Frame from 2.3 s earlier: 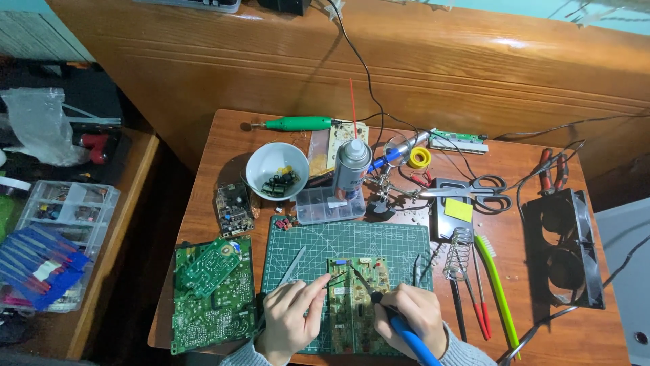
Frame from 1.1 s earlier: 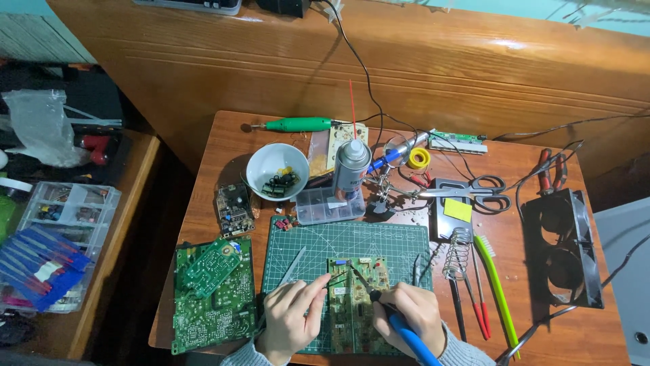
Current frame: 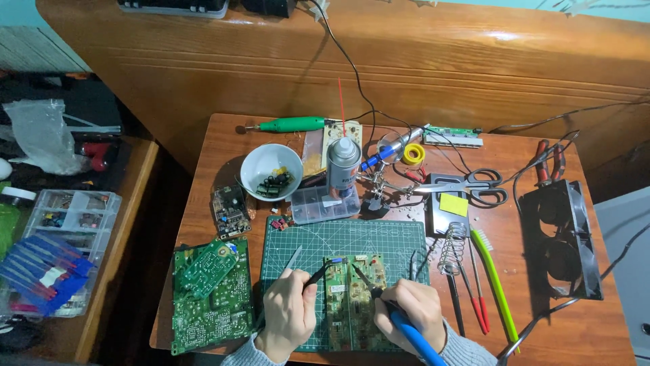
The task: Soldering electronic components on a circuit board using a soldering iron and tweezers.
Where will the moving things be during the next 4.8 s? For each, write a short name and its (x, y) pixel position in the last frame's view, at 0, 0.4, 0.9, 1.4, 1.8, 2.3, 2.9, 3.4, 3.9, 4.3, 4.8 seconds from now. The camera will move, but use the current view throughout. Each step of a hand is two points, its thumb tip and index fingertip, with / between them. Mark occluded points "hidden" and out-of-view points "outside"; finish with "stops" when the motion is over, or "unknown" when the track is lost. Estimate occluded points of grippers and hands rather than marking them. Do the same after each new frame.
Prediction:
black curved tweezers: (314, 278) (320, 279) (323, 279) (324, 285) (322, 284) (323, 283) (323, 283) (322, 282) (322, 283) (320, 281) (328, 298)
left hand: (310, 284)/(309, 286) (316, 285)/(317, 279) (318, 286)/(317, 281) (320, 290)/(320, 284) (318, 291)/(318, 281) (320, 290)/(320, 281) (320, 290)/(321, 281) (320, 290)/(321, 281) (319, 290)/(320, 281) (316, 287)/(315, 286) (326, 302)/(330, 294)

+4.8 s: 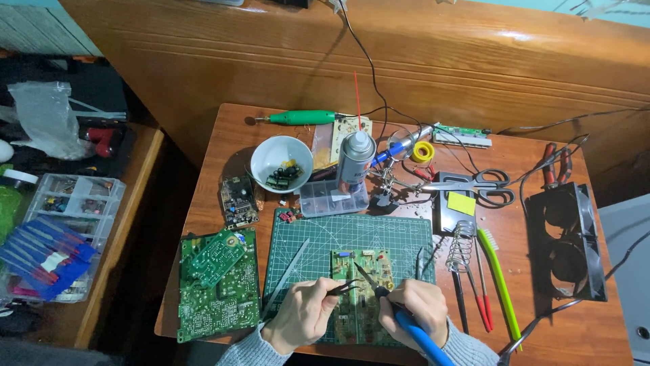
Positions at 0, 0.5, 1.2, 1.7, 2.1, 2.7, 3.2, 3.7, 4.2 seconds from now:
left hand: (334, 294)/(338, 287) (330, 296)/(330, 292) (324, 292)/(325, 287) stops
right hand: (380, 307)/(389, 309) (378, 295)/(386, 307) (374, 295)/(383, 303) (377, 297)/(384, 305) (376, 297)/(383, 305) (377, 297)/(385, 303) (378, 296)/(385, 303) stops

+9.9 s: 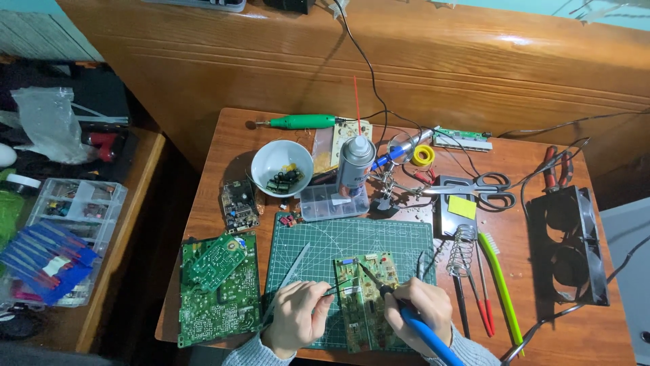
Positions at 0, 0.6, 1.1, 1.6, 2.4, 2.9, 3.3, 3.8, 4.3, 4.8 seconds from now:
blue-handled soldering iron: (409, 316) (409, 315) (407, 314) (415, 315) (414, 333) (410, 329) (413, 324) (421, 326) (438, 336) (420, 323)
black curved tweezers: (330, 291) (330, 291) (329, 292) (328, 291) (328, 291) (331, 291) (331, 292) (339, 289) (329, 264) (331, 263)
left hand: (329, 296)/(328, 291) (330, 295)/(328, 290) (329, 296)/(328, 290) (328, 295)/(328, 289) (330, 292)/(328, 285) (331, 294)/(331, 287) (331, 296)/(331, 288) (337, 293)/(338, 285) (318, 280)/(339, 269) (328, 286)/(335, 270)
right hand: (388, 294)/(394, 304) (388, 295)/(394, 302) (382, 295)/(391, 301) (391, 293)/(396, 302) (394, 305)/(398, 319) (391, 305)/(395, 317) (392, 300)/(399, 314) (400, 297)/(406, 310) (414, 313)/(410, 315) (391, 301)/(400, 303)

